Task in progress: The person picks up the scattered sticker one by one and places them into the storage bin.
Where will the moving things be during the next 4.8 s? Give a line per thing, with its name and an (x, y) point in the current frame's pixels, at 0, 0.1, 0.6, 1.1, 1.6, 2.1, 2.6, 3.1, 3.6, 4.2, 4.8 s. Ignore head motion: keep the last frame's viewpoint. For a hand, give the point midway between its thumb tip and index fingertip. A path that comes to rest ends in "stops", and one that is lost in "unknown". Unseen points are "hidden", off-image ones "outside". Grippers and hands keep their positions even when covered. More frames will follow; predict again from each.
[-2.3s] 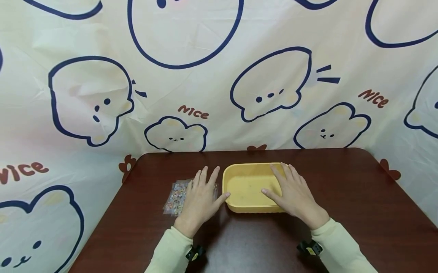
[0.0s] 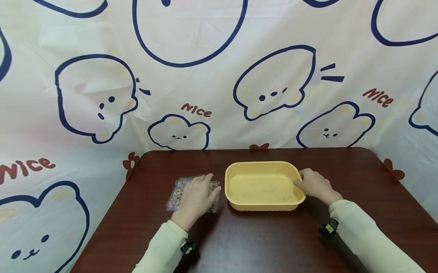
left hand: (212, 181) (212, 181) (204, 181) (191, 181) (181, 181) (171, 186) (169, 194) (171, 198) (171, 200) (168, 195) (166, 195)

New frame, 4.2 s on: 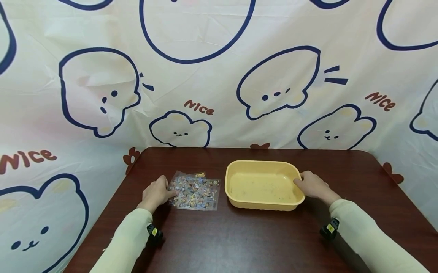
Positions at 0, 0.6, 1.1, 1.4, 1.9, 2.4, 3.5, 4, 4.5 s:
clear sticker sheet: (185, 189) (184, 188) (183, 186) (182, 184) (184, 180) (187, 175) (200, 169) (205, 168) (212, 169)
left hand: (168, 191) (166, 191) (162, 188) (164, 185) (167, 182) (170, 177) (180, 173) (185, 173) (193, 172)

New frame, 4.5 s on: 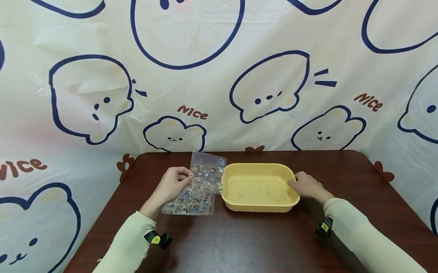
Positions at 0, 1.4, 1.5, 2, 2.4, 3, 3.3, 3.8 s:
clear sticker sheet: (207, 173) (226, 181) (228, 181) (233, 184) (236, 186) (239, 188) stops
left hand: (188, 177) (212, 183) (213, 183) (220, 184) (224, 184) stops

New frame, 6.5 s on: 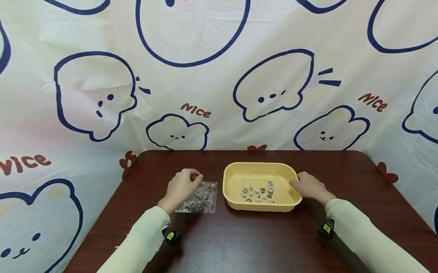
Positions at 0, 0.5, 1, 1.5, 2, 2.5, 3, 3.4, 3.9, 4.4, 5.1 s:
left hand: (198, 177) (191, 176) (185, 179) (180, 183) (177, 186) (178, 187) (180, 188) (180, 188) (180, 189) (180, 192) (180, 189)

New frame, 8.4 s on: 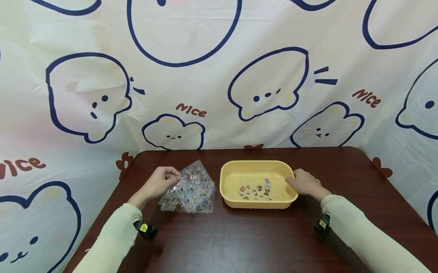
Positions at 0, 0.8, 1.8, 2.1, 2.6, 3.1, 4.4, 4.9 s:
clear sticker sheet: (194, 186) (197, 176) (209, 169) (211, 169) (218, 168) (222, 166) (229, 179) (234, 181)
left hand: (175, 178) (176, 171) (189, 169) (191, 169) (198, 170) (204, 171) (220, 178) (225, 182)

